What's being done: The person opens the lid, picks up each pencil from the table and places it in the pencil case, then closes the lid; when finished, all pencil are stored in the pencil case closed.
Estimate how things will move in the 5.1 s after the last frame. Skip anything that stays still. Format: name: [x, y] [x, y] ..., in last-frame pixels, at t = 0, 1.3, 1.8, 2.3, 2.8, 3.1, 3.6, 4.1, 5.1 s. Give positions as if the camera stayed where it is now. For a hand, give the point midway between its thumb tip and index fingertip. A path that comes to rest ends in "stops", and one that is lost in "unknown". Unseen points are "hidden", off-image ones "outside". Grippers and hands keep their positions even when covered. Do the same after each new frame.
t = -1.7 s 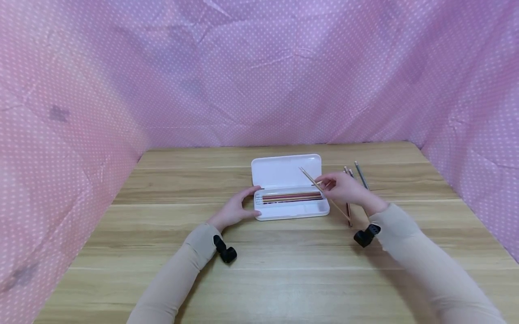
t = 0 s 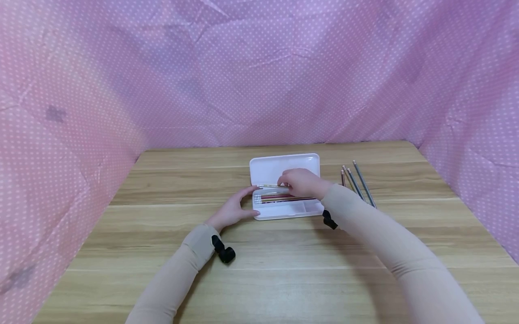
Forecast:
right hand: [282, 188] [281, 192] [281, 190] [286, 191] [300, 195] [312, 193] [333, 184] [353, 175] [362, 180]

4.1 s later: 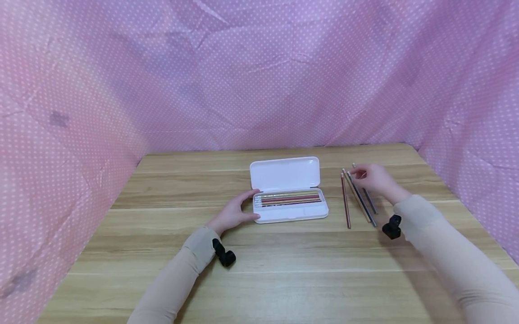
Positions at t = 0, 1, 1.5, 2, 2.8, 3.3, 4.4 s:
teal blue pencil: [365, 189] [366, 189] [366, 189] [367, 191] [362, 188] [349, 188] [312, 182]
right hand: [353, 178] [361, 182] [364, 186] [365, 189] [360, 184] [349, 184] [310, 180]

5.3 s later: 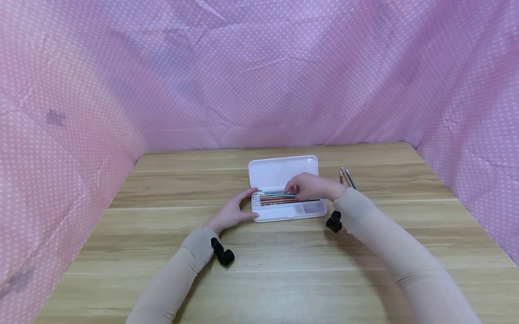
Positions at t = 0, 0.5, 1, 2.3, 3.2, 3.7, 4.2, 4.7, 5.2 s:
right hand: [290, 196] [286, 201] [286, 201] [306, 188] [331, 184] [354, 178] [359, 183] [359, 185] [358, 188]

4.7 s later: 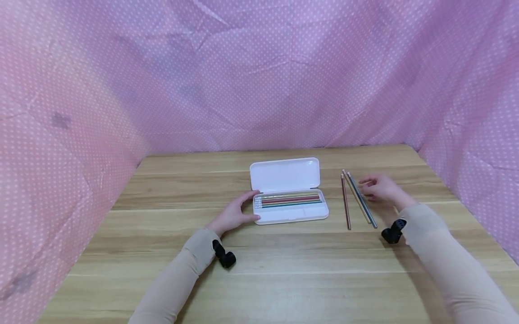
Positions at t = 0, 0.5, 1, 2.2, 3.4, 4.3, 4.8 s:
teal blue pencil: [362, 199] [362, 199] [362, 199] [374, 204] [357, 200] [325, 199] [306, 198]
right hand: [361, 188] [359, 190] [360, 191] [366, 197] [350, 188] [317, 192] [297, 195]

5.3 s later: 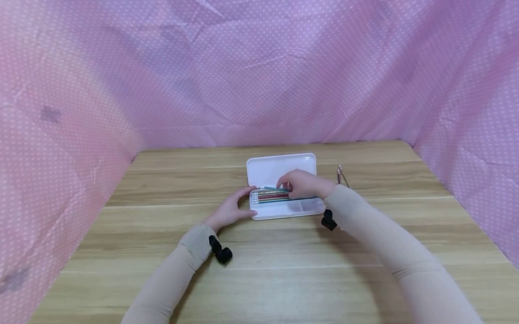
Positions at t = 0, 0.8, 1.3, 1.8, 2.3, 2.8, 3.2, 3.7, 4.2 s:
right hand: [282, 193] [275, 197] [275, 197] [273, 192] [277, 187] [293, 189] [311, 190] [328, 190] [340, 190]

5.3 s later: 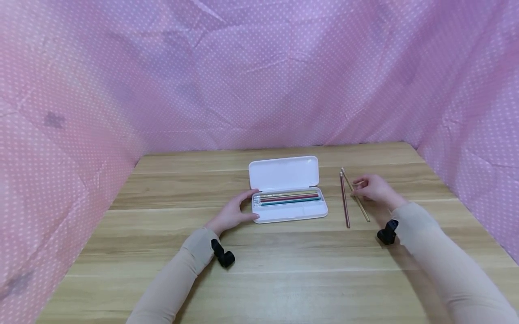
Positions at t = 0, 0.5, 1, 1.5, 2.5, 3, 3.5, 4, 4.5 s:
gold pencil: [355, 194] [355, 194] [357, 195] [360, 190] [342, 188] [333, 189] [316, 191] [301, 191] [291, 190]
right hand: [353, 190] [351, 191] [353, 192] [359, 187] [340, 186] [330, 186] [313, 188] [297, 191] [287, 191]

